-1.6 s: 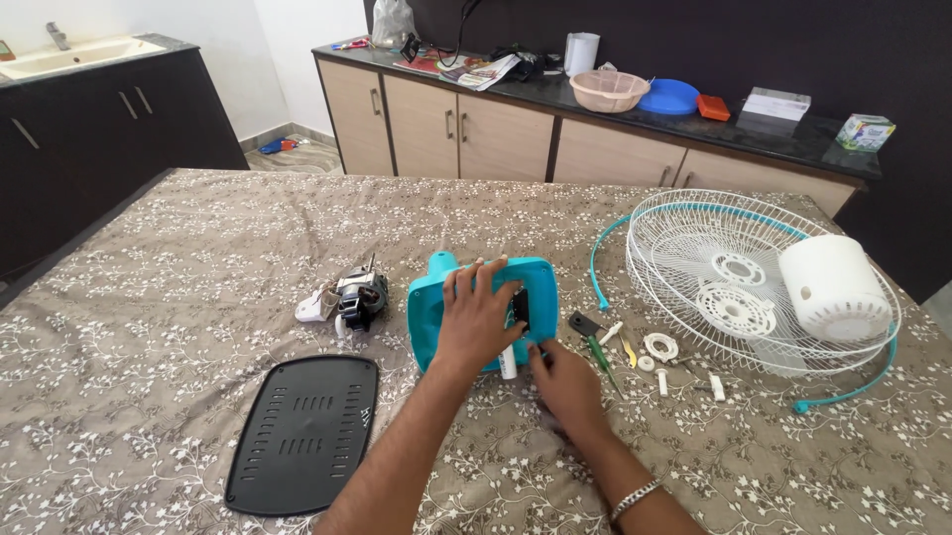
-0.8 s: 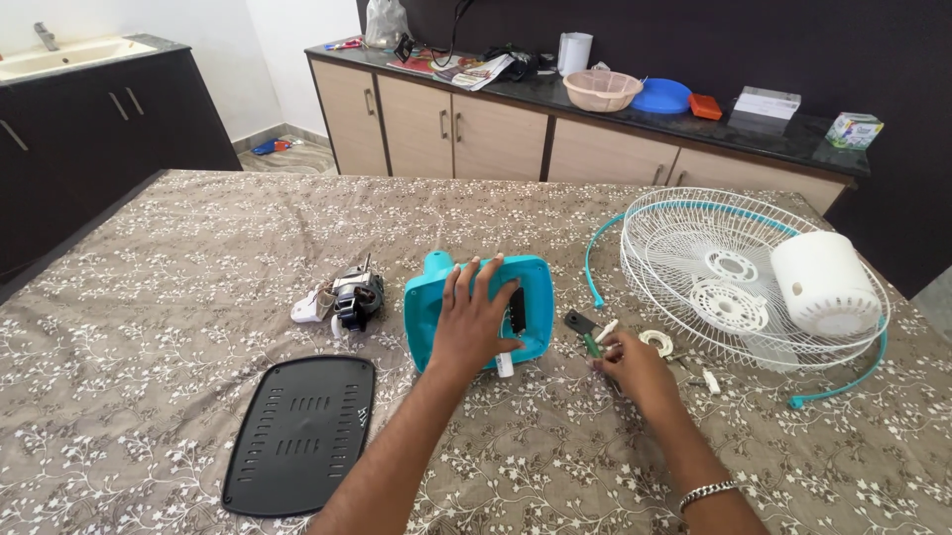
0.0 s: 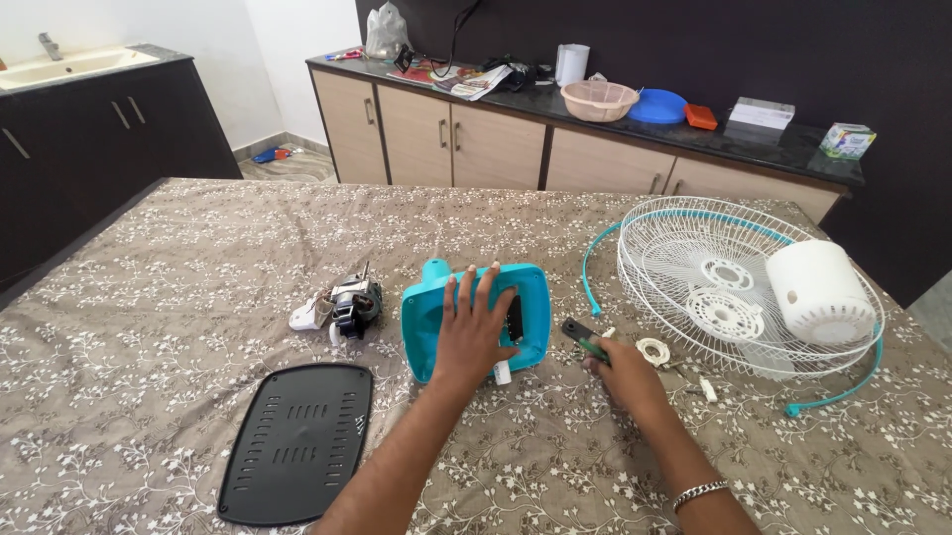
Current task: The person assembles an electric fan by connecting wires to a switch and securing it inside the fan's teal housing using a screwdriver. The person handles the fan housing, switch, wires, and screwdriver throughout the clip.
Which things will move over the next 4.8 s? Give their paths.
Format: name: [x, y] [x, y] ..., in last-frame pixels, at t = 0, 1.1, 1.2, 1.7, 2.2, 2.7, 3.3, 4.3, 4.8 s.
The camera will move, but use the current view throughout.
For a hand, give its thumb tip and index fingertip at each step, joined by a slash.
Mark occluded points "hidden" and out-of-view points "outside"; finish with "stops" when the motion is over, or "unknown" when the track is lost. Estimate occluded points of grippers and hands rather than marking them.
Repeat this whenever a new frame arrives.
green-handled screwdriver: [597, 352] [566, 329] [550, 341] [534, 375] [534, 373] [539, 364] [525, 372] [525, 362] [529, 359]
right hand: [587, 362]/[588, 356] [563, 327]/[556, 332] [543, 345]/[545, 337] [527, 380]/[532, 366] [528, 379]/[534, 366] [529, 372]/[543, 358] [522, 391]/[509, 383] [529, 389]/[518, 378] [526, 379]/[526, 367]

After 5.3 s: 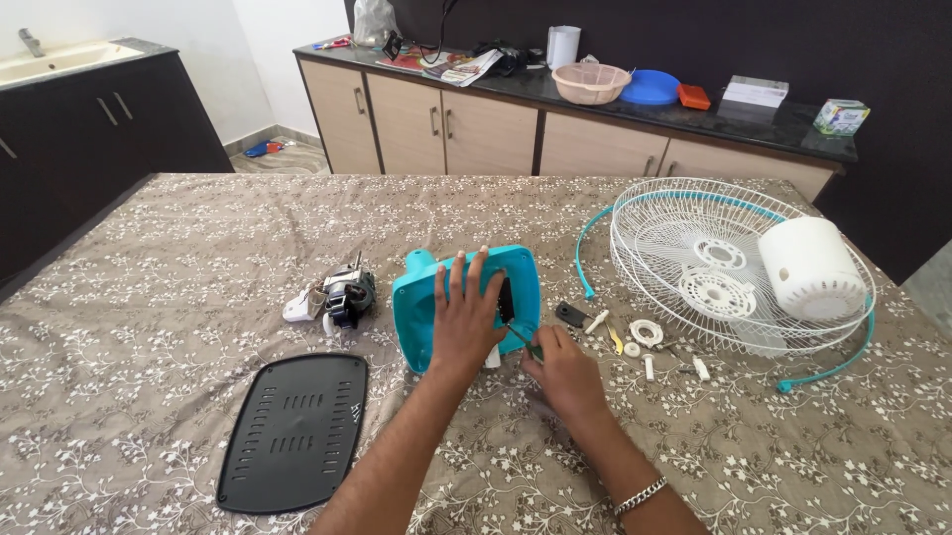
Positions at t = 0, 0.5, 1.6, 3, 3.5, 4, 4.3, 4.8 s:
green-handled screwdriver: [530, 345] [529, 345] [527, 341] [529, 341] [529, 339] [523, 339] [543, 334] [566, 341]
left hand: [502, 328]/[498, 274] [502, 325]/[499, 274] [501, 324]/[498, 274] [495, 256]/[464, 253] [486, 253]/[459, 266] [484, 255]/[459, 265] [485, 258]/[462, 265] [477, 274]/[470, 264]
right hand: [524, 358]/[538, 345] [524, 355]/[540, 344] [530, 345]/[540, 357] [529, 350]/[537, 346] [524, 346]/[532, 346] [528, 339]/[532, 360] [539, 335]/[540, 339] [558, 344]/[563, 322]

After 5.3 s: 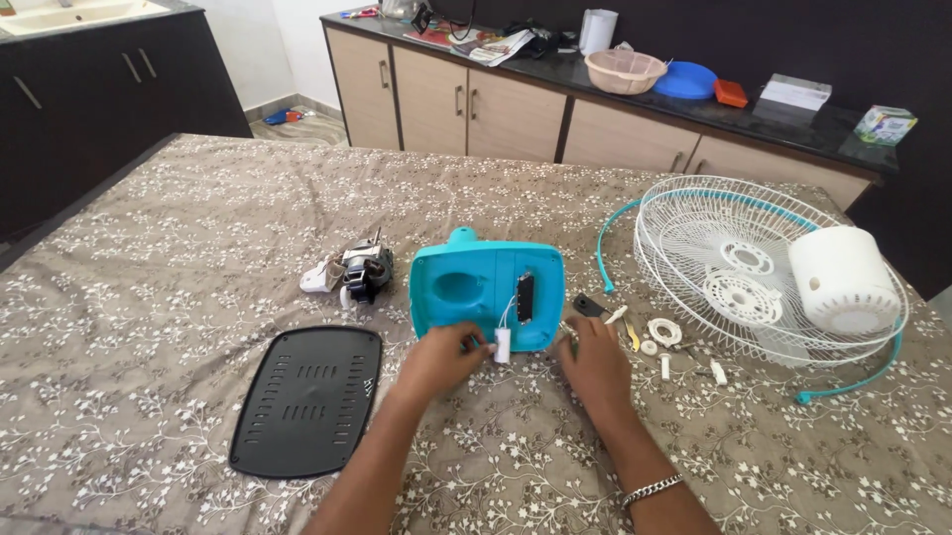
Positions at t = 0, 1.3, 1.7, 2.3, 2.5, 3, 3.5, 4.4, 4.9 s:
white wired capacitor: [503, 345] [503, 345] [503, 345] [503, 345] [503, 345] [511, 345] [475, 316] [481, 295] [534, 346]
left hand: [491, 351]/[480, 345] [361, 357]/[361, 349] [392, 328]/[377, 303] [454, 302]/[425, 290] [448, 308]/[406, 295] [521, 357]/[497, 319] [481, 315]/[461, 298] [477, 292]/[465, 287] [508, 329]/[489, 315]
right hand: [565, 339]/[571, 324] [616, 318]/[611, 307] [607, 335]/[604, 324] [597, 340]/[603, 333] [596, 343]/[603, 336] [600, 330]/[604, 324] [590, 332]/[592, 322] [614, 323]/[616, 315] [604, 326]/[608, 320]

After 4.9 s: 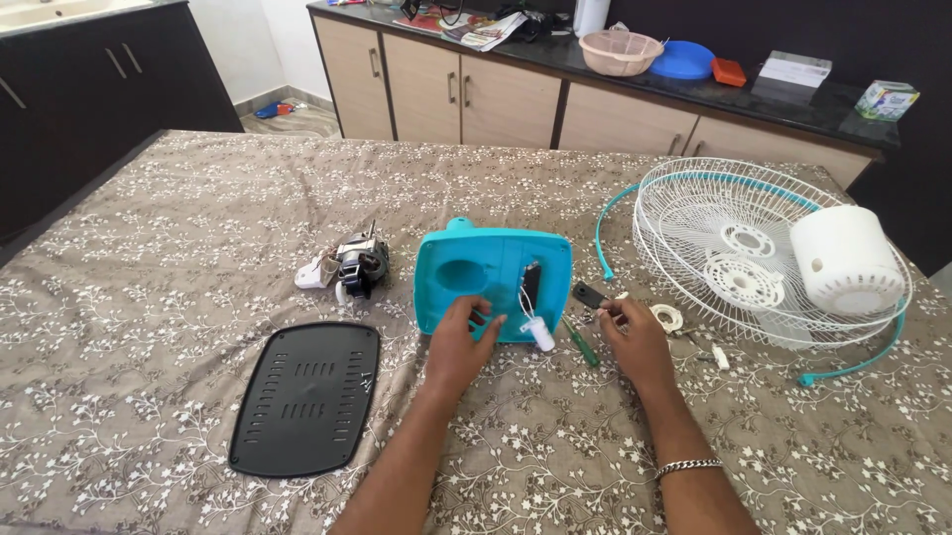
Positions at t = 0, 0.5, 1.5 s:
left hand: [502, 319]/[483, 305] [414, 288]/[394, 290] [354, 372]/[357, 362]
right hand: [600, 313]/[604, 307] [588, 323]/[595, 317] [462, 350]/[452, 337]

